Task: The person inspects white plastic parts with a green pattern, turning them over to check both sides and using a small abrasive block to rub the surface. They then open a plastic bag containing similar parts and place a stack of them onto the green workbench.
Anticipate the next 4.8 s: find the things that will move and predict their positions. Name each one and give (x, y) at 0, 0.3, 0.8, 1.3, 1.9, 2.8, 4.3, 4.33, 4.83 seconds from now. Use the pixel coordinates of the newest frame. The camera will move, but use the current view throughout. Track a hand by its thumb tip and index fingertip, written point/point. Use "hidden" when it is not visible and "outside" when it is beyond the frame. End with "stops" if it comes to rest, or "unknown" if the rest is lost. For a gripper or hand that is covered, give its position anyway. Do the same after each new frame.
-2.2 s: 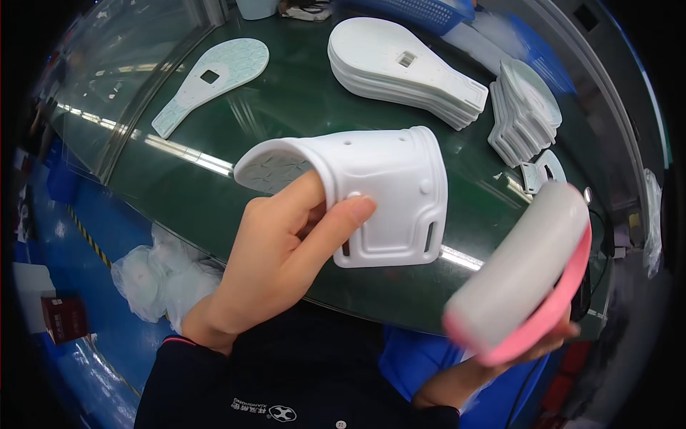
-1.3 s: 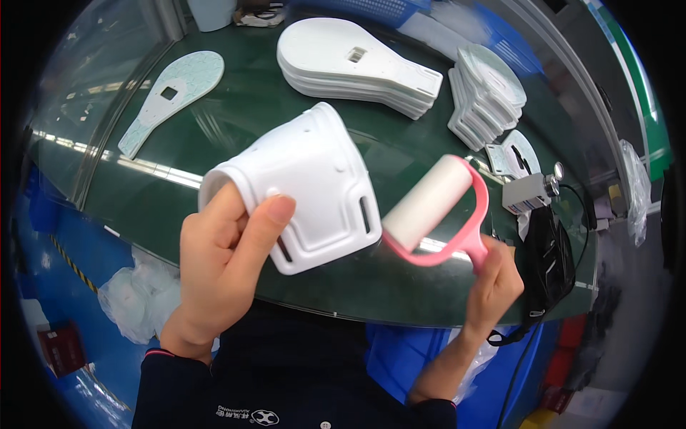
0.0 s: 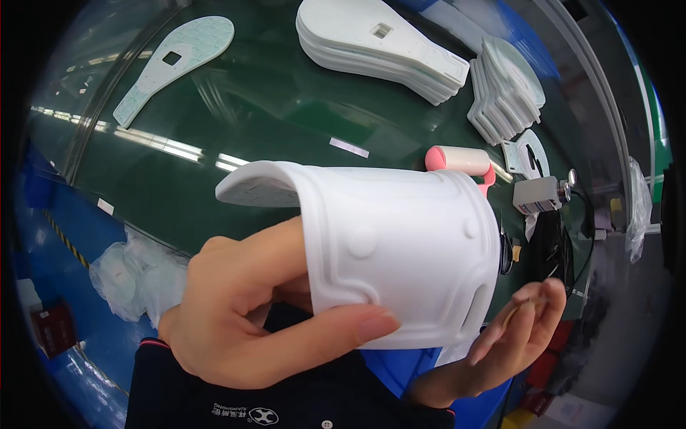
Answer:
white paddle-shaped plastic part with green pattern: (386, 241) (382, 241) (386, 242) (385, 243) (377, 242) (380, 238) (400, 239) (399, 236) (359, 238)
small tan abrasive piece: (517, 311) (448, 373) (456, 381) (446, 374) (449, 382) (444, 370) hidden hidden hidden
left hand: (366, 339)/(379, 246) (368, 334)/(370, 250) (363, 331)/(364, 255) (364, 317)/(365, 247) (373, 332)/(366, 252) (368, 307)/(364, 249) (315, 359)/(347, 302) (315, 363)/(355, 289) (321, 282)/(329, 201)
right hand: (525, 302)/(538, 283) (443, 369)/(478, 358) (409, 344)/(448, 354) (403, 336)/(447, 345) (413, 348)/(458, 352) (395, 338)/(446, 340) (435, 324)/(461, 289) (434, 324)/(461, 289) (434, 297)/(370, 283)

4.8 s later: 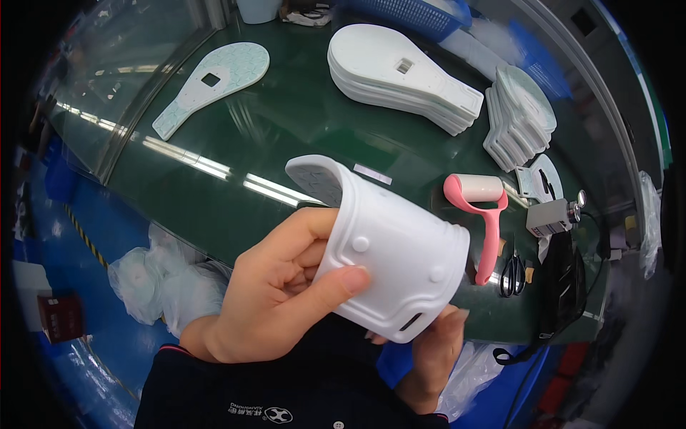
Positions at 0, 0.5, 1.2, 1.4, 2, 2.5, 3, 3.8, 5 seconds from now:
white paddle-shaped plastic part with green pattern: (391, 247) (423, 220) (420, 303) (416, 313) (400, 292) (396, 273) (375, 270) (379, 304) (392, 297)
pink lint roller: (481, 208) (481, 208) (481, 208) (481, 208) (481, 208) (487, 321) (441, 322) (483, 209) (483, 209)
left hand: (360, 280)/(368, 218) (356, 371)/(343, 319) (377, 337)/(373, 306) (368, 340)/(376, 325) (345, 326)/(357, 314) (368, 301)/(362, 290) (369, 284)/(362, 268) (350, 347)/(354, 339) (380, 328)/(406, 314)
right hand: (449, 305)/(394, 294) (498, 206)/(467, 165) (461, 301)/(463, 249) (450, 343)/(468, 270) (497, 227)/(516, 218) (551, 346)/(530, 296) (485, 388)/(495, 321) (518, 244)/(528, 229) (416, 286)/(416, 263)

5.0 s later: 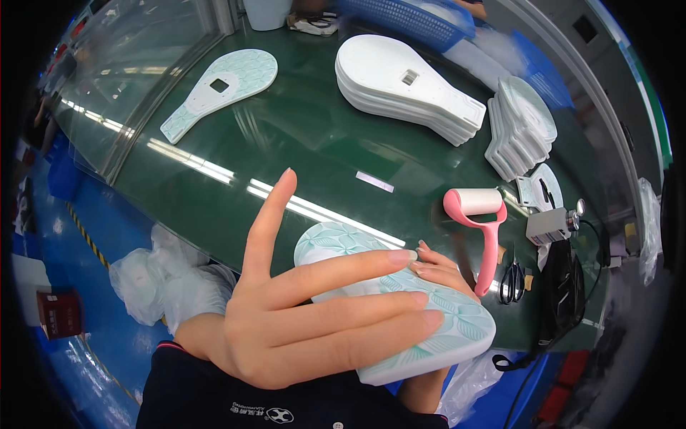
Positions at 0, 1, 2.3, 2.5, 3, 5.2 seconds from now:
white paddle-shaped plastic part with green pattern: (397, 300) (424, 281) (408, 293) (411, 277) (407, 292) (420, 55)
left hand: (386, 328)/(411, 314) (376, 295)/(386, 268) (346, 282)/(347, 265) (344, 276)/(335, 260) (394, 336)/(400, 321) (330, 35)/(324, 17)
right hand: (419, 291)/(419, 269) (426, 308)/(519, 246) (408, 340)/(457, 308) (425, 319)/(482, 277) (428, 292)/(440, 249) (496, 123)/(505, 99)

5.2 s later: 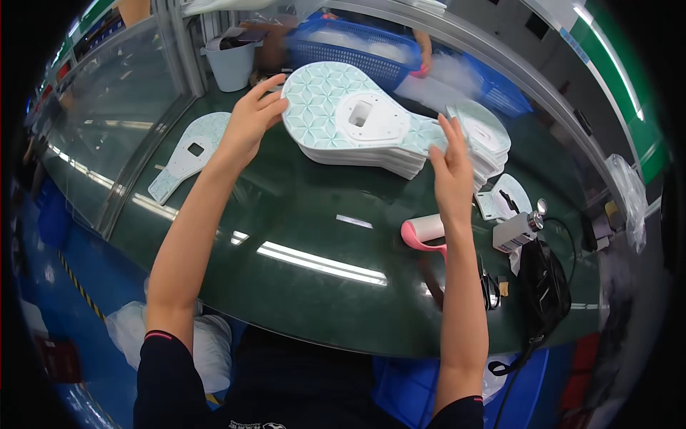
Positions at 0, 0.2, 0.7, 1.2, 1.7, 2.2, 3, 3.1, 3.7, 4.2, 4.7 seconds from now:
white paddle-shaped plastic part with green pattern: (359, 112) (359, 125) stops
white paddle-shaped plastic part with green pattern: (194, 151) (194, 151) (193, 151) (195, 143) (350, 278) (386, 279) (395, 281) (392, 280) (384, 287) (381, 284) (342, 290)
left hand: (285, 104)/(280, 84) (298, 107)/(284, 101) (235, 154)/(218, 133) (176, 123)/(173, 116) (333, 325)/(347, 307) (331, 328)/(322, 267) (329, 340)/(324, 289) (328, 339)/(319, 287) (280, 314)/(286, 302) (267, 319)/(272, 285) (255, 306)/(300, 265)
right hand: (436, 155)/(444, 131) (417, 157)/(434, 145) (393, 238)/(394, 200) (355, 298)/(348, 268) (375, 323)/(375, 277) (476, 329)/(479, 295) (480, 325)/(481, 302) (472, 330)/(483, 296) (474, 332)/(477, 295) (474, 323)/(469, 279) (459, 275)/(464, 267)

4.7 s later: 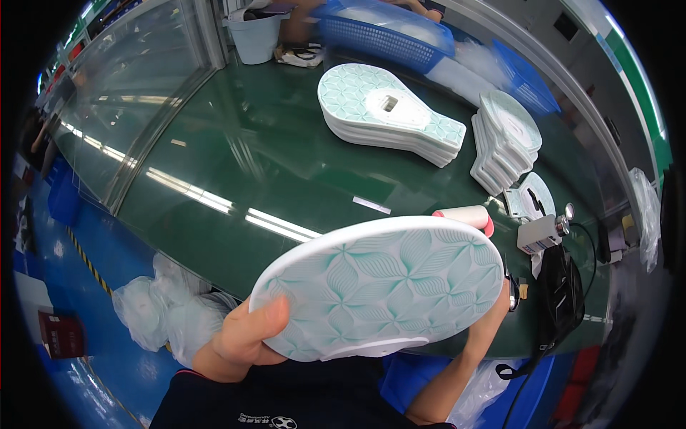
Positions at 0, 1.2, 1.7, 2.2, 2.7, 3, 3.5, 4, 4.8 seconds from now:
white paddle-shaped plastic part with green pattern: (377, 292) (362, 296) (348, 265) (368, 269) (394, 306) (391, 322) (384, 322) (385, 323) (367, 293)
pink lint roller: (465, 220) (519, 169) (458, 208) (454, 202) stops
small tan abrasive piece: (490, 267) (490, 267) (490, 267) (486, 267) (502, 346) (496, 357) (481, 352) (483, 355) (512, 277)
left hand: (269, 303)/(322, 255) (255, 313)/(327, 224) (214, 260)/(265, 198) (240, 262)/(295, 199) (293, 342)/(356, 250) (298, 366)/(371, 271) (298, 359)/(368, 276) (287, 360)/(362, 291) (256, 301)/(321, 230)
right hand: (483, 272)/(488, 263) (548, 293)/(530, 254) (464, 235)/(468, 223) (488, 267)/(498, 268) (472, 344)/(512, 309) (421, 337)/(487, 316) (408, 329)/(470, 316) (402, 334)/(467, 318) (522, 276)/(528, 269)

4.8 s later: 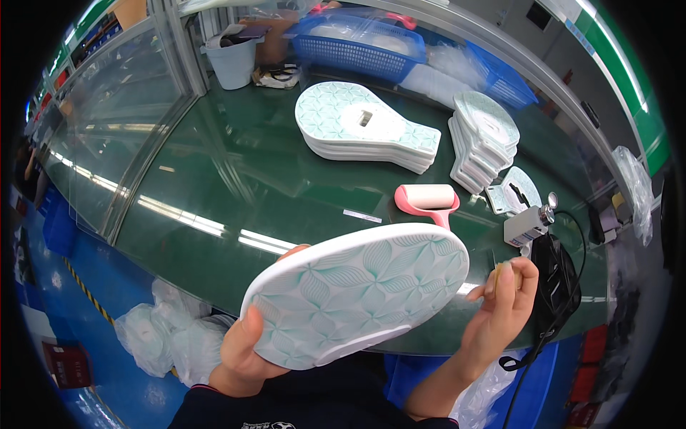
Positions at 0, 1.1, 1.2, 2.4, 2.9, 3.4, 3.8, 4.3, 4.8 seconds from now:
white paddle-shaped plastic part with green pattern: (354, 298) (305, 264) (310, 264) (420, 275) (404, 286) (371, 268) (364, 268) (434, 239) (480, 226)
pink lint roller: (430, 204) (428, 279) (433, 283) hidden hidden hidden (469, 220) stops
small tan abrasive piece: (497, 272) (471, 264) stops
left hand: (254, 310)/(309, 245) (214, 285)/(276, 207) (210, 278)/(273, 203) (350, 363)/(335, 247) (308, 315)/(317, 282) (222, 286)/(254, 249) (197, 267)/(230, 226) (345, 379)/(366, 307) (355, 367)/(384, 331)
right hand: (508, 270)/(514, 263) (485, 338)/(484, 309) (490, 332)/(486, 308) (469, 337)/(450, 313) (444, 349)/(438, 311) (396, 359)/(396, 306) (401, 359)/(379, 321) (535, 267)/(484, 208) (583, 204)/(517, 142)

